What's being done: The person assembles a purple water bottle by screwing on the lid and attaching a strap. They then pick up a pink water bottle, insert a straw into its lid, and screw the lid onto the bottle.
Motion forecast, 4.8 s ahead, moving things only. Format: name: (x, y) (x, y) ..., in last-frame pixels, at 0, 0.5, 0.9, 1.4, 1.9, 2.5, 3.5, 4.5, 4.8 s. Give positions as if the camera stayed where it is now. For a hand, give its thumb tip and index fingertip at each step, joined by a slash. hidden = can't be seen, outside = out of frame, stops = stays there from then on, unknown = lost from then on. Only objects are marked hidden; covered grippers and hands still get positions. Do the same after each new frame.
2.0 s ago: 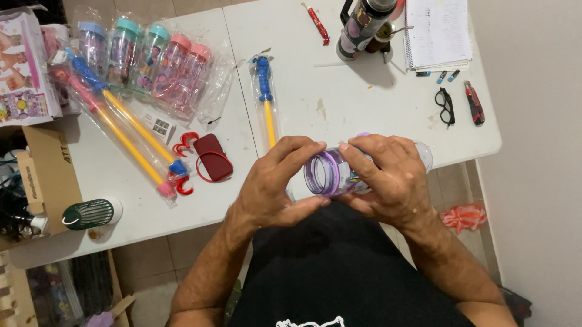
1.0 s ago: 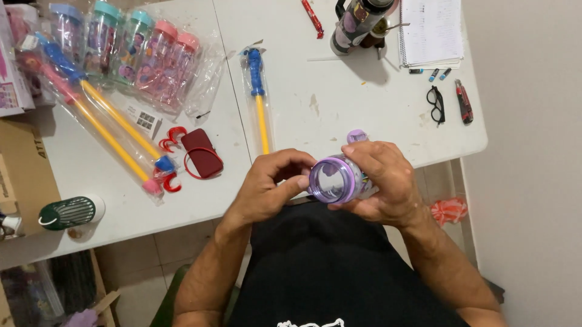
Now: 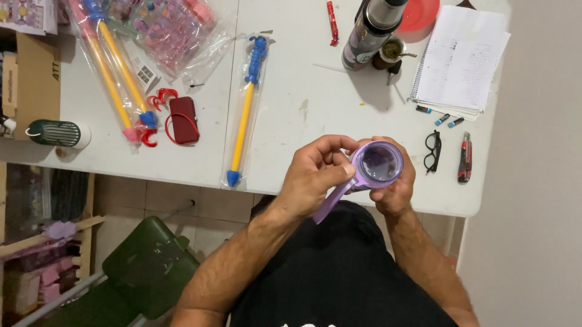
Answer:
clear purple printed water bottle: (377, 165) (384, 164) (385, 167) (385, 168) (381, 175) (372, 199) (401, 165) (409, 160) (391, 165)
purple bottle strap with ring: (338, 194) (346, 197) (347, 200) (349, 202) (350, 197) (345, 210) (366, 182) (358, 182) (380, 181)
left hand: (352, 169)/(355, 145) (357, 171)/(358, 149) (358, 175)/(357, 154) (357, 176)/(360, 158) (355, 167)/(358, 159) (367, 191)/(367, 181) (386, 199)/(361, 151) (364, 200)/(351, 157) (373, 206)/(353, 151)
right hand: (372, 201)/(377, 136) (381, 203)/(381, 138) (380, 206)/(382, 140) (381, 208)/(377, 141) (373, 214)/(372, 146) (370, 224)/(366, 184) (363, 187)/(382, 156) (370, 169)/(373, 160) (362, 178)/(386, 151)

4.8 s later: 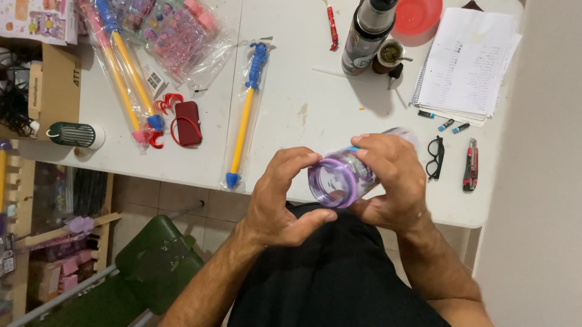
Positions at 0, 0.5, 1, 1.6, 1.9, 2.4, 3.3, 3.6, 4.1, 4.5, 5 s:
clear purple printed water bottle: (359, 171) (346, 208) (349, 195) (284, 220) (250, 200) (237, 188) (197, 186) (189, 187) (196, 191) (197, 194) (207, 196)
purple bottle strap with ring: (348, 186) (328, 182) (341, 202) (279, 172) (246, 155) (264, 153) (219, 172) (191, 173) (205, 183) (204, 186) (199, 184)
left hand: (337, 211)/(316, 155) (329, 177)/(329, 173) (358, 238)/(340, 194) (256, 176)/(291, 160) (235, 166)/(260, 143) (240, 155)/(255, 123) (198, 169)/(231, 138) (196, 181)/(223, 143) (206, 184)/(229, 143) (201, 187)/(233, 153) (208, 188)/(238, 158)
right hand: (332, 183)/(353, 156) (362, 210)/(336, 157) (317, 215)/(365, 167) (283, 194)/(288, 159) (252, 174)/(275, 128) (257, 163)/(274, 131) (224, 167)/(222, 172) (194, 173)/(198, 177) (213, 191)/(210, 188) (206, 192)/(209, 194) (196, 191)/(205, 195)

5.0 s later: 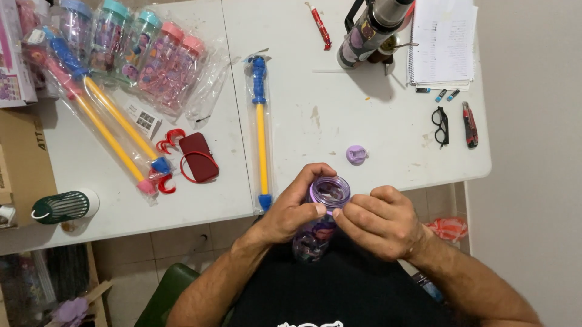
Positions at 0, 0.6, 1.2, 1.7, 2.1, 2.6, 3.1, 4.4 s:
clear purple printed water bottle: (321, 221) (318, 217) (320, 218) (320, 219) (321, 218) (324, 218) (321, 222) (293, 209)
purple bottle strap with ring: (331, 210) (330, 199) (331, 200) (330, 201) (333, 203) (335, 206) (333, 213) (309, 180)
left hand: (323, 212)/(333, 174) (320, 200)/(334, 167) (315, 193)/(338, 166) (318, 194)/(340, 166) (315, 191)/(339, 164) (315, 186)/(336, 158) (313, 187)/(332, 161) (269, 179)/(279, 154)
right hand: (337, 217)/(337, 219) (337, 210)/(335, 206) (336, 213)/(335, 209) (338, 215)/(335, 211) (341, 216)/(336, 211) (343, 217)/(335, 212) (344, 225)/(333, 220) (286, 208)/(308, 169)

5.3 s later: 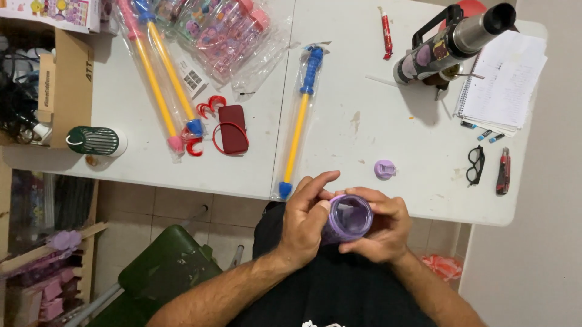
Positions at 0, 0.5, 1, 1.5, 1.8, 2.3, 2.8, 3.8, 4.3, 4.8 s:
clear purple printed water bottle: (346, 220) (355, 235) (369, 227) (368, 235) (347, 240) (334, 182) (321, 173) (332, 194) (341, 181) (342, 179)
purple bottle lid: (385, 169) (385, 169) (385, 169) (385, 169) (385, 169) (385, 169) (385, 169) (386, 186) (385, 176) (386, 171)
purple bottle strap with ring: (338, 200) (374, 230) (387, 256) (381, 262) (376, 241) (372, 164) (355, 146) (366, 144) (371, 143) hidden
left hand: (325, 205)/(337, 173) (340, 216)/(348, 189) (358, 237)/(368, 205) (361, 240)/(365, 184) (336, 218)/(345, 178) (366, 200)/(349, 145) (342, 188)/(338, 140) (350, 212)/(357, 174) (353, 207)/(362, 163) (354, 204)/(362, 160)
right hand: (334, 251)/(368, 207) (360, 253)/(384, 233) (397, 271)/(413, 258) (377, 261)/(391, 246) (356, 266)/(371, 220) (390, 171)/(387, 169) (410, 151)/(410, 147) (385, 202)/(381, 170) (386, 171)/(390, 179) (393, 188)/(389, 154)

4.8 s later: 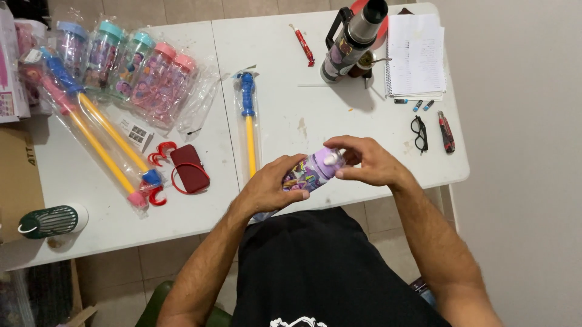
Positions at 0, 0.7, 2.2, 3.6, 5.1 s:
clear purple printed water bottle: (298, 180) (293, 185) (320, 176) (267, 39) (267, 39)
purple bottle lid: (329, 161) (323, 160) (327, 136) (270, 18) (270, 18)
purple bottle strap with ring: hidden hidden (298, 130) (264, 15) (264, 15)
empty clear plastic bag: (198, 102) (198, 102) (198, 102) (198, 102) (258, 153)
left hand: (307, 198)/(305, 157) (308, 198)/(306, 160) (305, 168)/(308, 154) (187, 131)/(181, 109) (144, 165)/(138, 149)
right hand: (338, 173)/(326, 144) (328, 167)/(325, 138) (315, 165)/(318, 156) (297, 173)/(300, 155) (260, 162)/(265, 164)

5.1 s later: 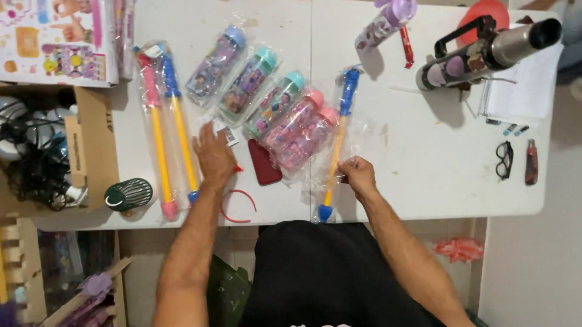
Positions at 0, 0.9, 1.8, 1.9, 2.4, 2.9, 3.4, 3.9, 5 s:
wrapped pink-lid water bottle: (307, 141) (320, 144) (318, 137) (319, 135) (314, 151) (309, 156) (310, 159) (321, 165) (331, 166)
empty clear plastic bag: (341, 154) (343, 170) (353, 158) (354, 158) (391, 113) stops
left hand: (226, 149)/(224, 132) (314, 146)/(314, 138) (331, 144)/(308, 134) (335, 142)/(309, 134) (316, 118)/(311, 134) (314, 129)/(310, 129) (316, 133)/(309, 128) (305, 144)/(305, 133) (311, 145)/(304, 136)
right hand: (340, 163)/(343, 165) (333, 152)/(343, 135) (348, 149)/(352, 149) (348, 146)/(351, 146) (309, 136)/(334, 134) (305, 135)/(315, 139) (307, 150)/(318, 146) (324, 162)/(334, 150) (343, 172)/(347, 148)

